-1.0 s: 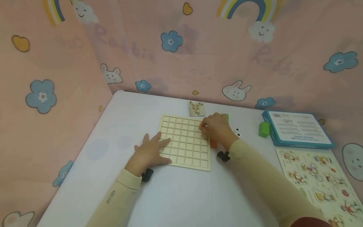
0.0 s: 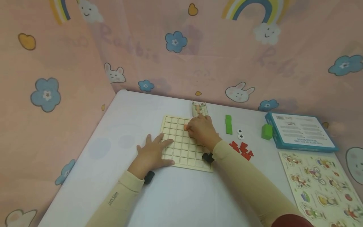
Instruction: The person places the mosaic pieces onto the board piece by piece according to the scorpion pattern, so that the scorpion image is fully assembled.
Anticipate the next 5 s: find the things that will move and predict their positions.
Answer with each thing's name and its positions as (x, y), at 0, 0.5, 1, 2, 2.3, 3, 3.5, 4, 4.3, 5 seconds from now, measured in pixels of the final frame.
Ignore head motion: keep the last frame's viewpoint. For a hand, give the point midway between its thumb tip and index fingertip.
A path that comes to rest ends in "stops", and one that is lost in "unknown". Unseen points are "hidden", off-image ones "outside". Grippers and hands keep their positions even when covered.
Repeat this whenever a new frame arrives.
orange square tile: (216, 135) (216, 135) (216, 135) (215, 127) (209, 123) (214, 127) (188, 135) stops
right hand: (192, 130) (193, 129) (216, 119) (219, 127) (214, 122) (219, 130) (194, 135) (191, 136) (194, 133) (236, 119)

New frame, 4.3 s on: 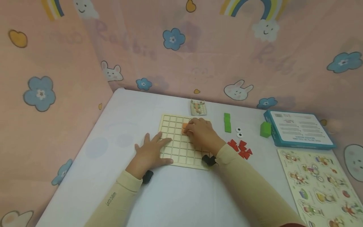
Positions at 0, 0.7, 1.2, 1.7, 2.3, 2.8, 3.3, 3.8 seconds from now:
green square tile: (227, 115) (227, 115) (237, 116) (215, 115) (198, 128) stops
right hand: (193, 132) (235, 117) (242, 117) (220, 118) (204, 129) (204, 130) (206, 125) (235, 120)

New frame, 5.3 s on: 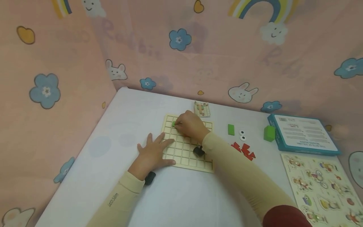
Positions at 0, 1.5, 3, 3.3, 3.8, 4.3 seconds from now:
green square tile: (231, 127) (231, 125) (195, 134) stops
green square tile: (231, 132) (231, 132) (231, 132) (231, 132) (231, 131) (226, 125)
right hand: (180, 126) (238, 127) (202, 135) (222, 128) (236, 134) (230, 128)

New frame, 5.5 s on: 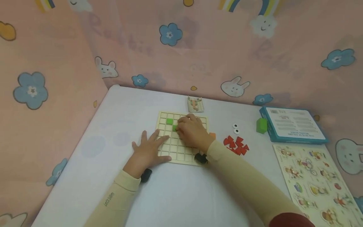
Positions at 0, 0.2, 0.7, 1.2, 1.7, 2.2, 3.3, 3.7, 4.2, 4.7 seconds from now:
orange square tile: (213, 135) (213, 135) (213, 135) (218, 131) (198, 121) (182, 134) stops
orange square tile: (213, 141) (213, 141) (213, 141) (213, 141) (213, 141) hidden (213, 138) (217, 123) (180, 141) (180, 141)
right hand: (183, 131) (183, 129) (214, 126) (224, 137) (203, 126) (188, 137) (221, 141) (222, 127) (187, 143) (188, 145)

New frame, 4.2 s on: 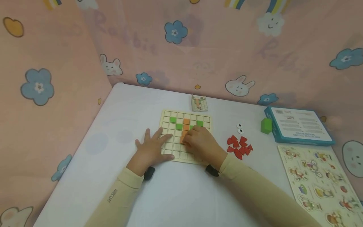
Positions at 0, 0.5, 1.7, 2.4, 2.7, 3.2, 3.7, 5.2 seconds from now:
red quarter-circle tile: (230, 141) (230, 141) (230, 140) (219, 139) (220, 139) (210, 134) (180, 132) (179, 133)
right hand: (190, 142) (192, 144) (232, 142) (224, 142) (224, 141) (214, 137) (186, 134) (234, 130)

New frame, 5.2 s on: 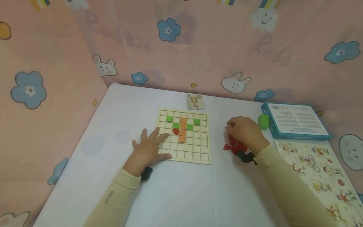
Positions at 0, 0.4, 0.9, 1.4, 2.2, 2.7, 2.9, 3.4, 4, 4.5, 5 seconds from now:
red quarter-circle tile: (240, 136) (240, 136) (242, 135) (242, 135) (189, 134) stops
red quarter-circle tile: (231, 136) (231, 136) (231, 136) (231, 136) (231, 136) (231, 136) (231, 136) (230, 136) (229, 136) (229, 136) (219, 130)
right hand: (231, 127) (245, 138) (246, 137) (246, 136) (194, 137) (193, 136) (194, 134) (228, 133) (233, 138) (233, 139) (225, 131)

